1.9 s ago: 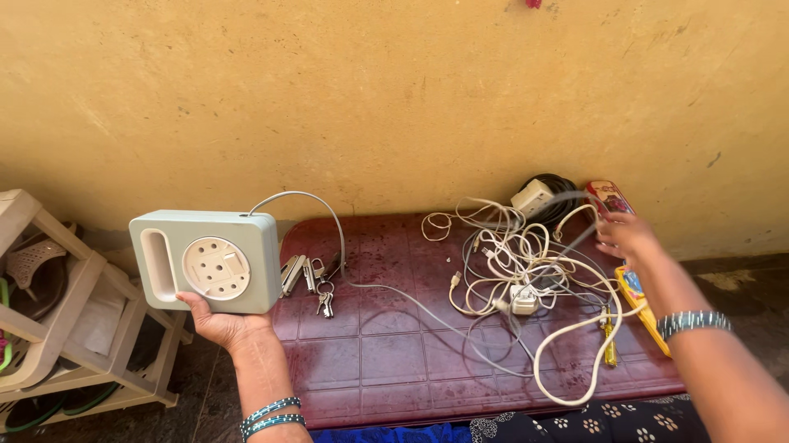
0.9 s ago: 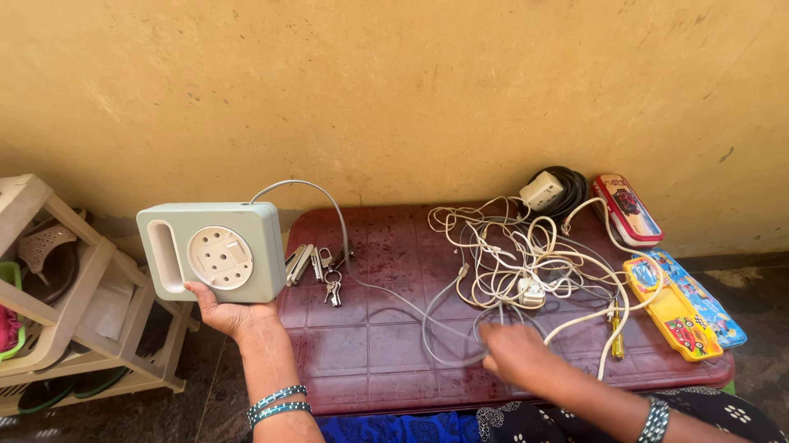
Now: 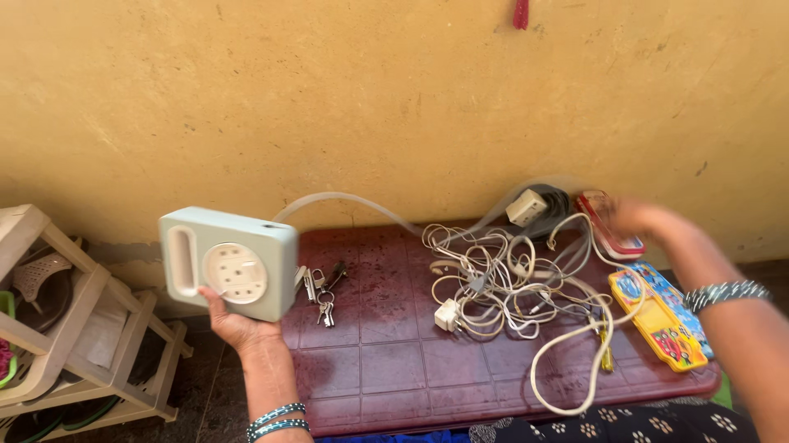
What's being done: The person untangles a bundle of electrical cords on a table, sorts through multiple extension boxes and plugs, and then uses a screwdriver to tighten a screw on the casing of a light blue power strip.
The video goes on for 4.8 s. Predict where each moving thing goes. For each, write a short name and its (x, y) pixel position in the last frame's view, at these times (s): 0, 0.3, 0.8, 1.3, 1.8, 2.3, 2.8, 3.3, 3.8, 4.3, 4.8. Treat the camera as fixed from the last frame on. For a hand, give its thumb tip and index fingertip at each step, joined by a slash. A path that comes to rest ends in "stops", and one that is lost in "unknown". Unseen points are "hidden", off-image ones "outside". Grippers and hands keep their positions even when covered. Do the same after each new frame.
light blue power strip box: (229, 263) (256, 262) (235, 262) (232, 262) (248, 259) (295, 252) (284, 256) stops
tangled bundle of white and grey cords: (505, 281) (498, 288) (498, 288) (498, 288) (498, 288) (498, 288) (498, 288) (498, 288) (498, 288) (498, 288) (488, 281)
bunch of keys and nail clippers: (320, 288) (320, 288) (320, 288) (328, 269) (334, 293) (413, 278) stops
yellow screwdriver: (604, 347) (604, 347) (604, 347) (604, 347) (604, 347) (604, 347) (604, 347) (597, 359) (591, 351) (585, 341) (538, 294)
left hand: (197, 289)/(211, 263) (220, 280)/(233, 258) (200, 290)/(215, 261) (195, 293)/(212, 259) (208, 285)/(228, 255) (258, 272)/(277, 249) (251, 277)/(269, 251) (250, 271)/(263, 246) (250, 271)/(262, 250) (248, 275)/(264, 249) (245, 277)/(263, 251)
right hand: (592, 227)/(588, 217) (543, 228)/(540, 207) (374, 325)/(360, 308) (277, 312)/(267, 287) (340, 310)/(334, 289) (449, 374)/(443, 367) (549, 340)/(563, 342) (593, 349)/(607, 361) (637, 321)/(635, 315) (587, 344)/(582, 334) (539, 285)/(530, 281)

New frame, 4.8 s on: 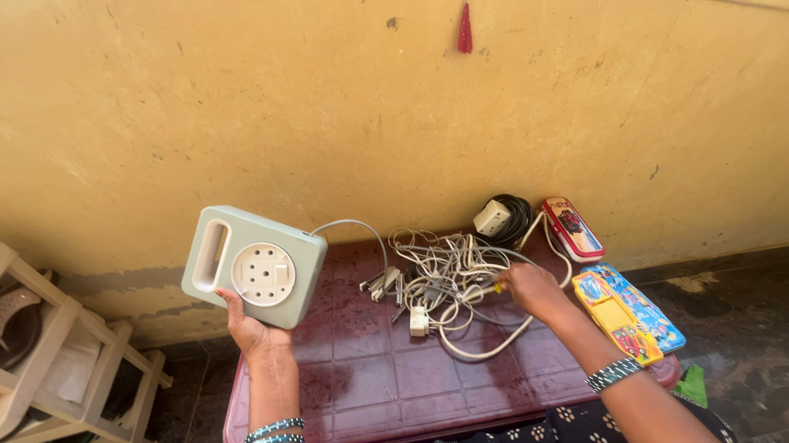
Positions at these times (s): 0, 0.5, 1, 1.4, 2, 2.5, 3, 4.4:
light blue power strip box: (254, 266) (290, 262) (327, 269) (337, 273) (349, 276) (317, 269) (345, 275) (340, 275)
yellow screwdriver: (499, 287) (524, 268) (408, 315) (367, 314) (357, 290) (422, 281) (392, 308) (384, 320)
left hand: (217, 289)/(236, 263) (255, 275)/(253, 269) (291, 273)/(292, 263) (298, 273)/(303, 262) (326, 272)/(319, 264) (277, 272)/(285, 262) (310, 273)/(315, 265) (302, 273)/(306, 256)
right hand: (503, 279)/(495, 276) (530, 277)/(530, 272) (413, 326)/(405, 297) (379, 330)/(362, 301) (382, 315)/(362, 285) (429, 289)/(421, 271) (391, 319)/(384, 293) (395, 332)/(386, 313)

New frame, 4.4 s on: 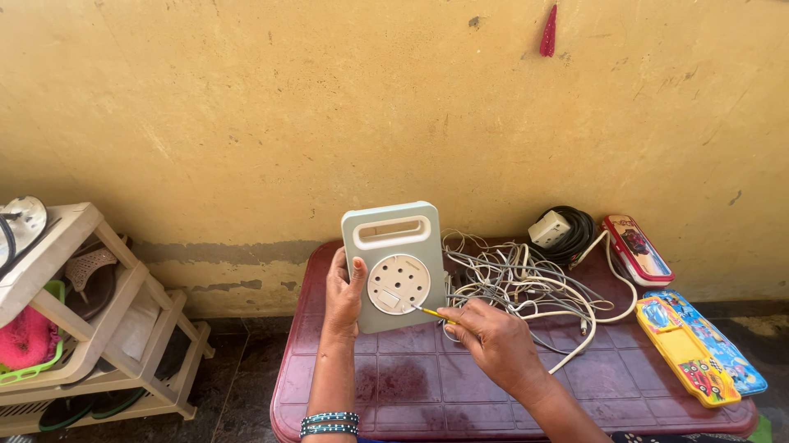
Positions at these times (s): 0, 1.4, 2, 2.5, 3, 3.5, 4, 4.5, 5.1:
light blue power strip box: (394, 266) (395, 260) (407, 268) (411, 257) (379, 237) (406, 245) (416, 244) (427, 254) (394, 242)
yellow screwdriver: (440, 316) (430, 299) (466, 258) (469, 253) (440, 286) (419, 298) (426, 295) (445, 273) (465, 283)
left hand: (360, 259)/(362, 243) (355, 257)/(361, 253) (365, 261)/(370, 246) (390, 284)/(382, 257) (350, 262)/(353, 246) (376, 269)/(377, 249) (394, 272)/(386, 250) (402, 280)/(392, 253) (372, 275)/(364, 251)
right hand: (448, 331)/(440, 310) (434, 311)/(426, 300) (443, 277)/(447, 267) (446, 268)/(452, 263) (437, 302)/(437, 271) (422, 316)/(415, 288) (429, 310)/(424, 286) (450, 289)/(443, 262) (464, 295)/(459, 268)

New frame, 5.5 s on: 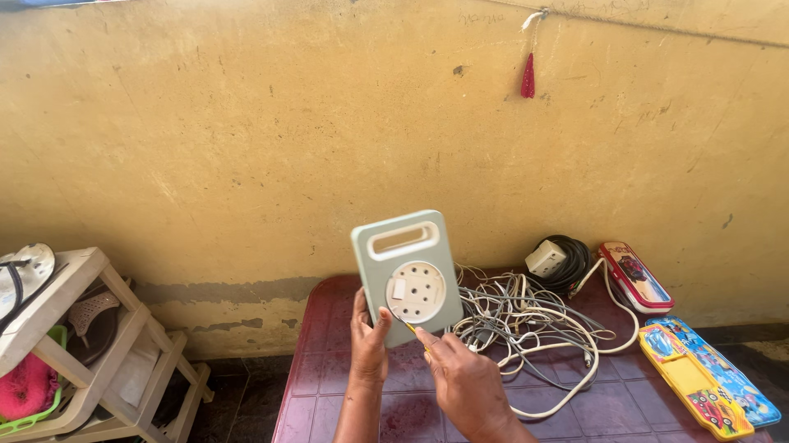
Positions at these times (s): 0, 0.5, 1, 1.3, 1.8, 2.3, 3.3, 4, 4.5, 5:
light blue power strip box: (407, 277) (407, 284) (419, 288) (432, 294) (387, 280) (414, 295) (397, 314) (363, 278) (412, 281) (407, 281)
yellow screwdriver: (419, 335) (462, 321) (464, 326) (467, 329) (499, 328) (473, 340) (422, 366) (445, 339) (410, 333) (415, 338)
left hand: (383, 308)/(373, 282) (386, 315)/(377, 286) (400, 318)/(383, 288) (423, 330)/(398, 291) (345, 307)/(366, 287) (390, 312)/(398, 298) (389, 321)/(393, 319) (376, 316)/(348, 287) (410, 325)/(400, 301) (416, 326)/(397, 301)
right hand: (429, 358)/(419, 329) (466, 337)/(461, 309) (465, 339)/(459, 312) (465, 338)/(461, 314) (468, 329)/(471, 331) (443, 341)/(464, 309) (439, 358)/(432, 331) (459, 355)/(444, 331) (431, 352)/(418, 328) (428, 354)/(420, 327)

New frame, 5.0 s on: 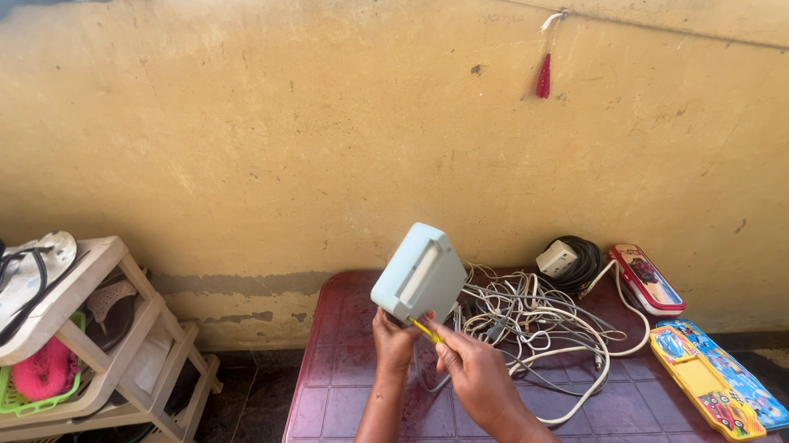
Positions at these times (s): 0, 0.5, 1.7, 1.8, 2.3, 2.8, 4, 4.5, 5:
light blue power strip box: (420, 276) (412, 282) (414, 282) (413, 283) (420, 288) (425, 285) (384, 282) (390, 282) (403, 280)
yellow screwdriver: (429, 332) (467, 318) (440, 354) (468, 315) (480, 288) (481, 285) (478, 295) (483, 304) (484, 321)
left hand: (428, 320)/(410, 295) (414, 310)/(397, 290) (416, 311)/(397, 293) (411, 312)/(396, 290) (418, 317)/(411, 295) (427, 324)/(413, 295) (372, 308)/(358, 282) (378, 310)/(365, 284) (398, 312)/(386, 289)
right hand: (442, 348)/(435, 321) (463, 336)/(458, 300) (447, 370)/(429, 347) (466, 340)/(457, 312) (481, 300)/(476, 275) (485, 297)/(483, 273) (478, 307)/(474, 287) (482, 311)/(479, 292) (488, 315)/(472, 314)

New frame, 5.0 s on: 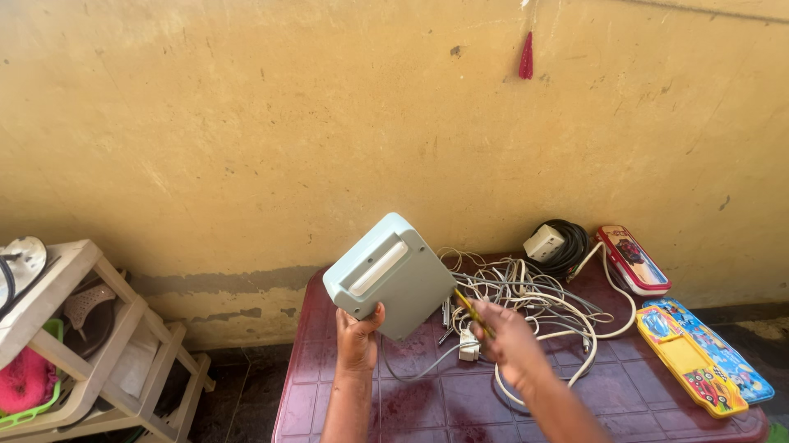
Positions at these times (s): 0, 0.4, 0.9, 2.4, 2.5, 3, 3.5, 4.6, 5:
light blue power strip box: (390, 276) (340, 270) (353, 271) (330, 267) (338, 266) (369, 267) (421, 308) (401, 340) (396, 274)
yellow screwdriver: (473, 313) (442, 344) (408, 332) (448, 317) (459, 314) (434, 309) (517, 329) (538, 319) (558, 303)
left hand: (386, 308)/(373, 285) (327, 290)/(317, 277) (338, 293)/(332, 276) (308, 290)/(311, 273) (320, 289)/(315, 272) (375, 299)/(350, 270) (452, 335)/(433, 291) (415, 328)/(405, 303) (391, 265)/(366, 243)
right hand: (477, 307)/(461, 307) (442, 353)/(432, 327) (418, 351)/(411, 330) (439, 332)/(440, 314) (441, 317)/(443, 295) (433, 322)/(434, 299) (509, 336)/(507, 317) (544, 329)/(532, 309) (555, 310)/(550, 290)

